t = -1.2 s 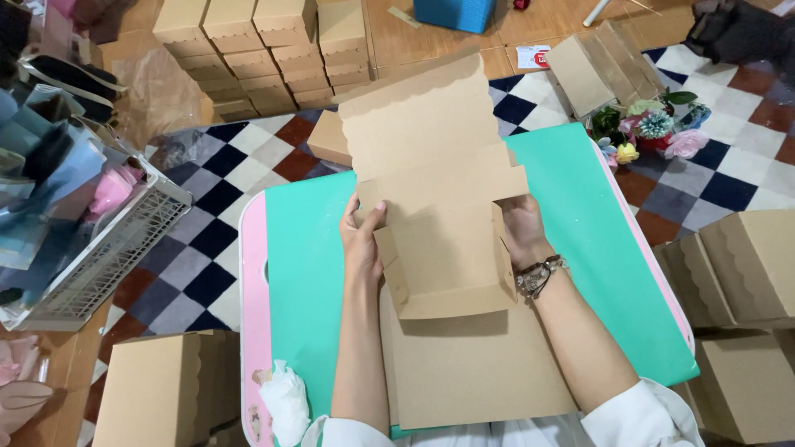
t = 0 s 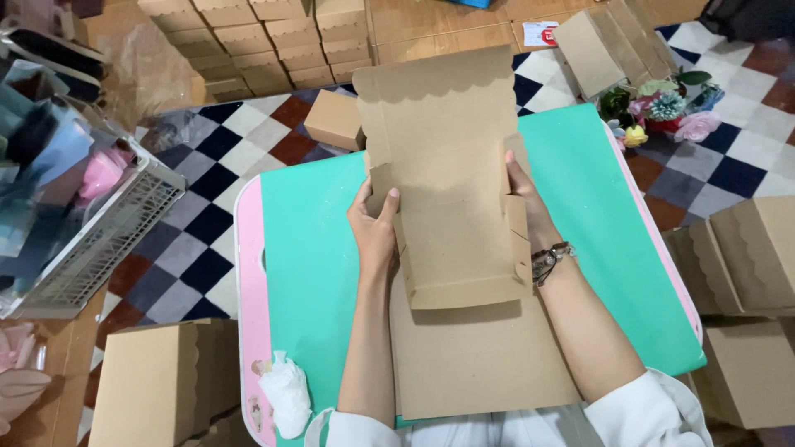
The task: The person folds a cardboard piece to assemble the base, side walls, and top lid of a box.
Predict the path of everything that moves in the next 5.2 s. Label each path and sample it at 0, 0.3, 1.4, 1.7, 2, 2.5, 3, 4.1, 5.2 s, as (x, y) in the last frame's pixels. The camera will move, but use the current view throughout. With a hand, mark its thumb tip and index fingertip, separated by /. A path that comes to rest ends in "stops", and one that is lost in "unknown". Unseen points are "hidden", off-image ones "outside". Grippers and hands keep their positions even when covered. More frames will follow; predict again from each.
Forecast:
brown cardboard box with scalloped lid: (447, 189) (445, 192) (444, 202) (441, 204) (442, 203) (447, 201) (458, 201) (452, 182) (453, 189)
left hand: (400, 188)/(385, 162) (396, 190)/(383, 165) (377, 183)/(409, 177) (399, 178)/(413, 183) (407, 183)/(424, 195) (405, 198)/(418, 195) (413, 201)/(421, 187) (413, 191)/(424, 178) (417, 206)/(417, 184)
right hand: (503, 150)/(472, 162) (494, 154)/(472, 161) (484, 174)/(474, 164) (473, 174)/(461, 162) (481, 179)/(472, 170) (483, 182)/(469, 169) (485, 186)/(481, 172) (416, 201)/(421, 182) (500, 181)/(482, 160)

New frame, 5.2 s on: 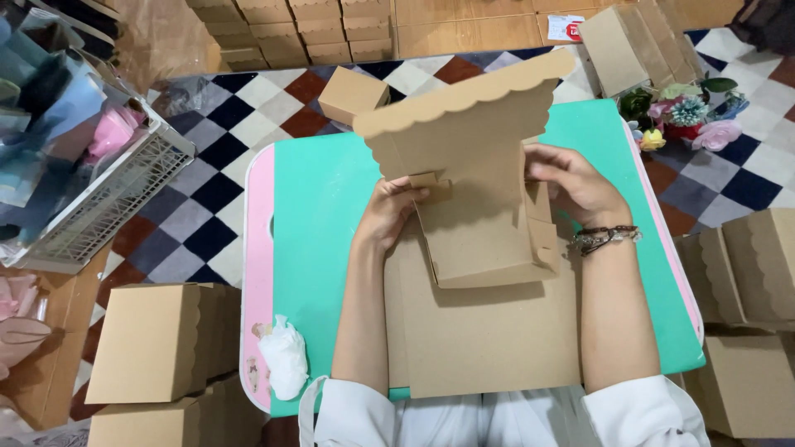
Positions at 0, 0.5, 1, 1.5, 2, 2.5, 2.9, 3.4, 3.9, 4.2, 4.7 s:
brown cardboard box with scalloped lid: (472, 180) (479, 197) (473, 196) (480, 207) (484, 191) (477, 196) (481, 189) (493, 186) (487, 183) (481, 179) (480, 168)
left hand: (433, 194)/(436, 172) (439, 198)/(445, 177) (438, 197)/(444, 176) (425, 206)/(431, 190) (441, 205)/(442, 165) (429, 196)/(434, 168) (437, 181)/(441, 177) (441, 176)/(448, 178) (439, 201)/(431, 201) (426, 228)/(398, 207) (423, 213)/(389, 203)
right hand: (521, 176)/(504, 153) (502, 186)/(502, 164) (494, 201)/(499, 184) (502, 200)/(500, 170) (518, 177)/(522, 169) (514, 195)/(514, 184) (524, 177)/(579, 204) (439, 198)/(444, 189) (440, 208)/(443, 214) (438, 213)/(442, 211) (437, 200)/(439, 197)

